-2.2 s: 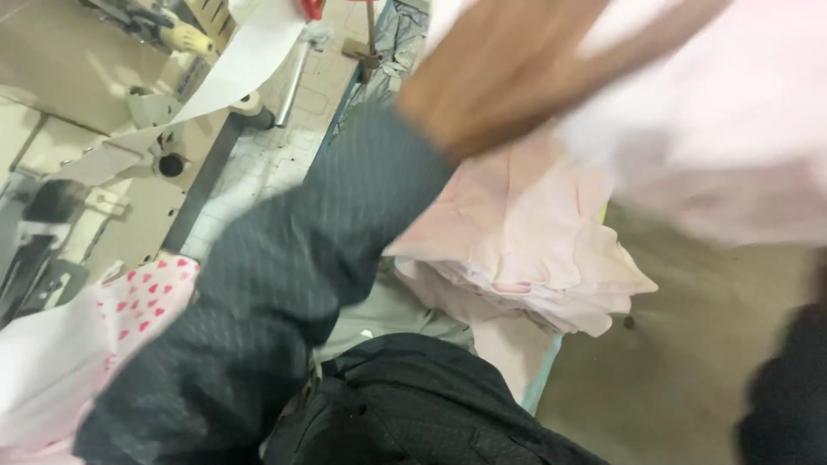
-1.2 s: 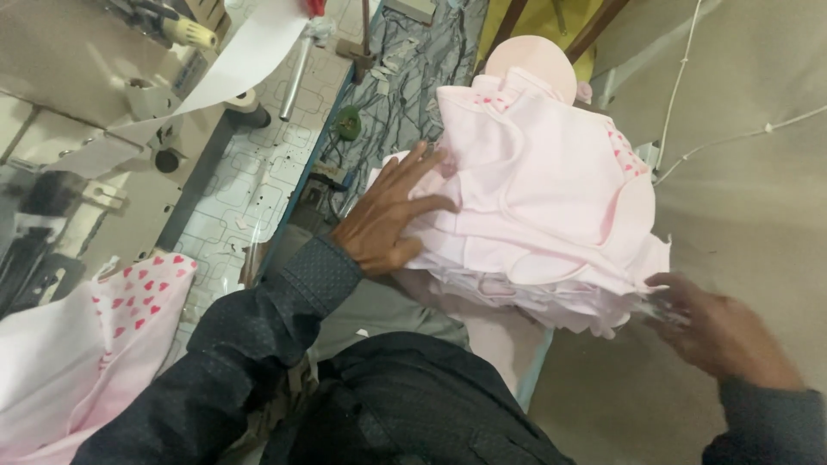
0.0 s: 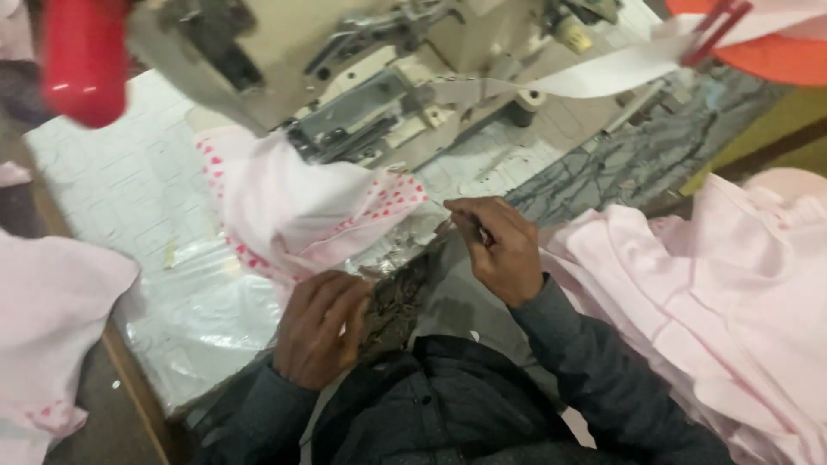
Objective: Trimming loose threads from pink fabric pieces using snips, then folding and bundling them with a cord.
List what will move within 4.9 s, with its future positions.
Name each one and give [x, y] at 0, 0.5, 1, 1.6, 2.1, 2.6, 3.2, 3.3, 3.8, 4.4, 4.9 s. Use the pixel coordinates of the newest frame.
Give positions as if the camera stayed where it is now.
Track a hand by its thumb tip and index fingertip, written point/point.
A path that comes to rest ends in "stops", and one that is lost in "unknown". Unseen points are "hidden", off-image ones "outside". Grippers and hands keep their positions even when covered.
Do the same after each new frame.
red-handled thread snips: [473, 227] [389, 231] [401, 261] [414, 264] [417, 271] [387, 227] [378, 227] [374, 223] [378, 205] [338, 263] [362, 212]
pink fabric piece with heart panels: [297, 207] [291, 213] [270, 242] [294, 244] [283, 261] [267, 259] [257, 246] [247, 238] [245, 224] stops
left hand: [367, 303]/[373, 286] [241, 281]/[251, 270] [104, 371]/[129, 361] [225, 348]/[239, 340] [152, 422]/[192, 388] [121, 382]/[155, 348] [124, 348]/[150, 324] [123, 333]/[149, 312] [120, 318]/[154, 300] [121, 321]/[165, 305] [287, 347]/[295, 325]
right hand: [462, 221]/[451, 204] [348, 253]/[358, 233] [358, 279]/[381, 255] [367, 278]/[402, 262] [369, 291]/[387, 239] [340, 237]/[345, 226] [344, 227]/[334, 214] [338, 218]/[335, 205] [339, 200]/[342, 206] [308, 241]/[315, 252] [322, 204]/[335, 207]

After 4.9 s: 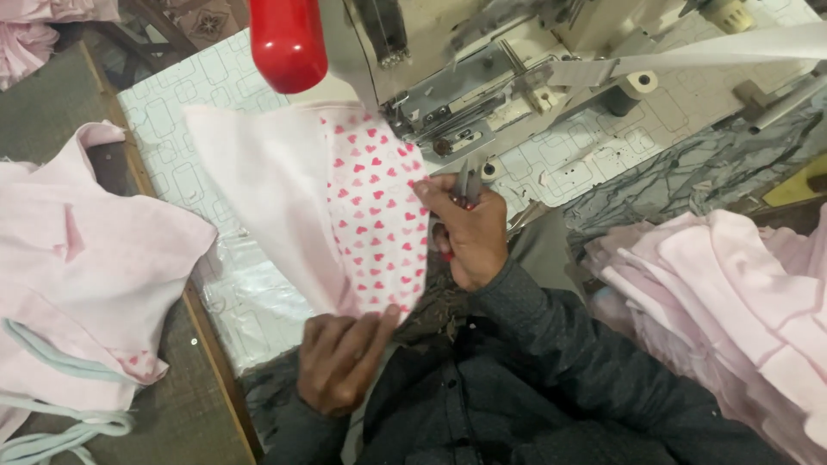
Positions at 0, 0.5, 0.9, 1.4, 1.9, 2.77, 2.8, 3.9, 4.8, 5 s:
red-handled thread snips: [463, 200] [479, 180] [472, 175] [491, 250] [462, 245] [416, 237] [416, 240] [497, 187] [491, 215] [525, 214]
pink fabric piece with heart panels: [329, 200] [339, 201] [337, 199] [339, 192] [352, 234] [367, 259] [368, 258] [397, 216] [386, 203] [380, 209]
left hand: [376, 331]/[389, 310] [429, 255]/[444, 234] [426, 261]/[400, 244] [376, 259]/[342, 261] [333, 365]/[341, 356] [333, 214]/[299, 199] [326, 214]/[291, 198] [378, 167]/[375, 146] [367, 234]/[406, 209] [394, 237]/[417, 220]
right hand: [423, 188]/[434, 192] [430, 181]/[473, 167] [418, 163]/[468, 157] [460, 237]/[446, 235] [420, 269]/[404, 258] [376, 239]/[376, 240] [377, 240]/[377, 241] [450, 202]/[452, 185] [456, 219]/[472, 217] [469, 218]/[493, 214]

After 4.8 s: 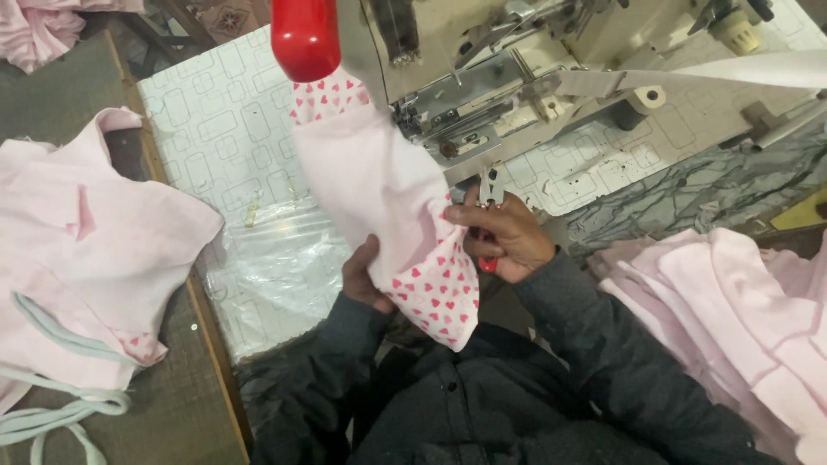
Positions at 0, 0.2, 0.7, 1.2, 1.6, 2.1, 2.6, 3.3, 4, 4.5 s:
red-handled thread snips: [488, 217] [522, 217] [493, 194] [446, 231] [458, 218] [475, 204] [461, 203] [398, 273] [308, 309] [267, 222]
pink fabric piece with heart panels: [388, 200] [382, 204] [346, 155] [353, 159] [362, 157] [338, 153] [347, 141] [259, 116] stops
pink fabric piece with heart panels: [97, 239] [97, 239] [97, 239] [97, 239] [97, 239] [97, 239] [97, 239] [97, 239] [97, 239] [168, 223]
pale blue-grey cord: [62, 387] [62, 387] [62, 387] [62, 387] [62, 387] [62, 387] [62, 387] [62, 387] [2, 412] [67, 358]
left hand: [367, 229]/[407, 207] [393, 233]/[417, 218] [350, 148]/[308, 113] [391, 201]/[393, 159] [404, 194]/[418, 145] [411, 206]/[399, 173] [389, 174]/[389, 143] [207, 206]/[163, 168] [103, 295]/[52, 291] [0, 279]/outside
right hand: [454, 219]/[470, 217] [467, 218]/[491, 215] [442, 185]/[472, 183] [409, 223]/[441, 251] [423, 206]/[421, 219] [439, 193]/[439, 193] [421, 186]/[419, 189] [370, 275]/[360, 283] [280, 320]/[279, 331] [244, 233]/[253, 203]

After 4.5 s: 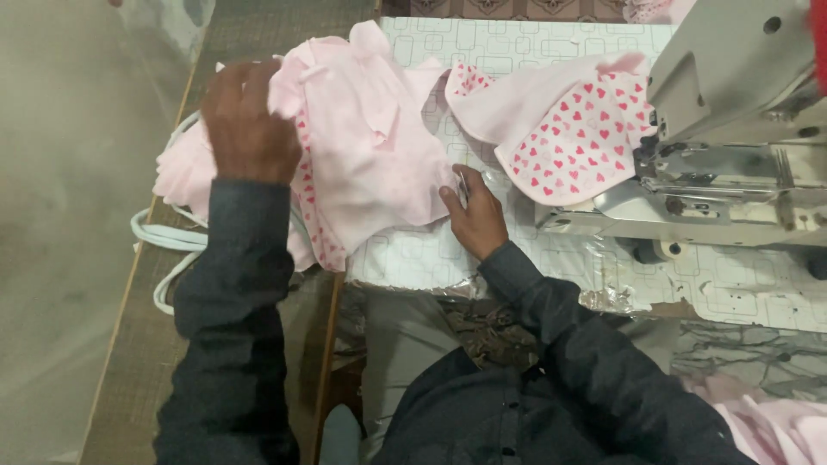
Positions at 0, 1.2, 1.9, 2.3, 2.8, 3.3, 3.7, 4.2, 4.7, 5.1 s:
red-handled thread snips: [461, 191] [736, 333] [681, 279] [691, 276] [683, 267] [588, 294] [630, 297] [690, 275] [637, 268] [693, 293]
pink fabric piece with heart panels: [558, 123] [558, 123] [558, 123] [558, 123] [558, 123] [558, 123] [558, 123] [558, 123] [549, 107] [502, 176]
pink fabric piece with heart panels: [368, 149] [568, 313] [562, 231] [576, 228] [565, 218] [574, 215] [578, 213] [575, 222] [564, 214] [585, 232]
left hand: [271, 128]/[277, 71] [609, 244]/[613, 246] [618, 145]/[622, 134] [656, 201]/[653, 180] [634, 147]/[640, 129] [639, 253]/[682, 210] [608, 257]/[691, 203] [609, 193]/[615, 152] [532, 95]/[542, 88] [492, 245]/[479, 239]
right hand: [444, 191]/[455, 169] [666, 324]/[685, 308] [646, 262]/[637, 279] [660, 262]/[646, 275] [652, 239]/[640, 271] [561, 263]/[561, 276] [615, 261]/[603, 283] [654, 248]/[665, 244] [605, 265]/[618, 241] [662, 299]/[678, 291]

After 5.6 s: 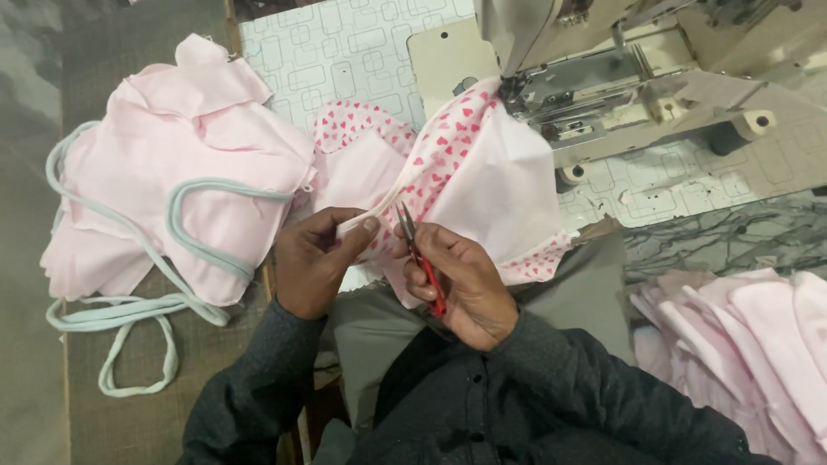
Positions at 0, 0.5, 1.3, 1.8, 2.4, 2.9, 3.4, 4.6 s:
red-handled thread snips: [419, 256] [406, 243] [412, 226] [396, 235] [386, 226] [282, 206] [217, 215] outside
pink fabric piece with heart panels: [359, 174] [349, 181] [338, 188] [303, 201] [280, 229] [179, 283] [194, 273] outside
left hand: [375, 224]/[372, 219] [378, 228]/[374, 222] [365, 230]/[359, 215] [361, 228]/[352, 214] [335, 252]/[327, 243] [158, 280]/[143, 283] [180, 269]/[141, 244] outside/[211, 450]
right hand: [421, 239]/[399, 234] [411, 220]/[392, 225] [416, 206]/[398, 207] [394, 251]/[398, 228] [385, 237]/[385, 216] [290, 242]/[265, 203] [250, 231]/[221, 205] [286, 457]/outside

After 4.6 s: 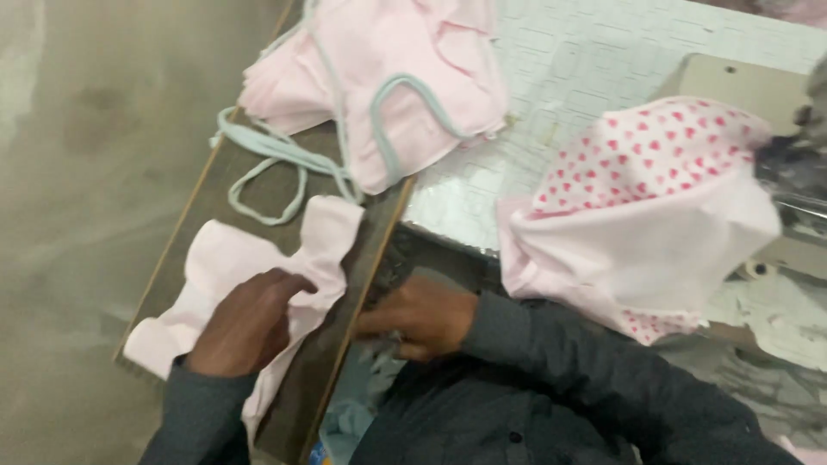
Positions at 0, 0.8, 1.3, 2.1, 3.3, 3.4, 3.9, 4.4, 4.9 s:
red-handled thread snips: [381, 344] [781, 278] [759, 305] [774, 308] [728, 269] [743, 269] [810, 281] outside [759, 348]
pink fabric piece with heart panels: [252, 291] [500, 219] stops
pink fabric piece with heart panels: [640, 213] [602, 212] [605, 244] [616, 212] [639, 175] [641, 176] [681, 176] stops
left hand: [279, 321]/[319, 294] [537, 285]/[544, 291] [500, 295]/[515, 299] [541, 212]/[565, 232] [559, 224]/[606, 240] [584, 256]/[629, 272] [721, 278]/[744, 284] [622, 283]/[610, 271] [634, 234]/[639, 208]
right hand: [384, 337]/[358, 333] [744, 252]/[739, 243] [711, 273]/[729, 273] [724, 278]/[735, 262] [731, 236]/[717, 251] [735, 236]/[727, 238] [765, 237]/[796, 267] [805, 230]/outside [738, 307]/[725, 306]

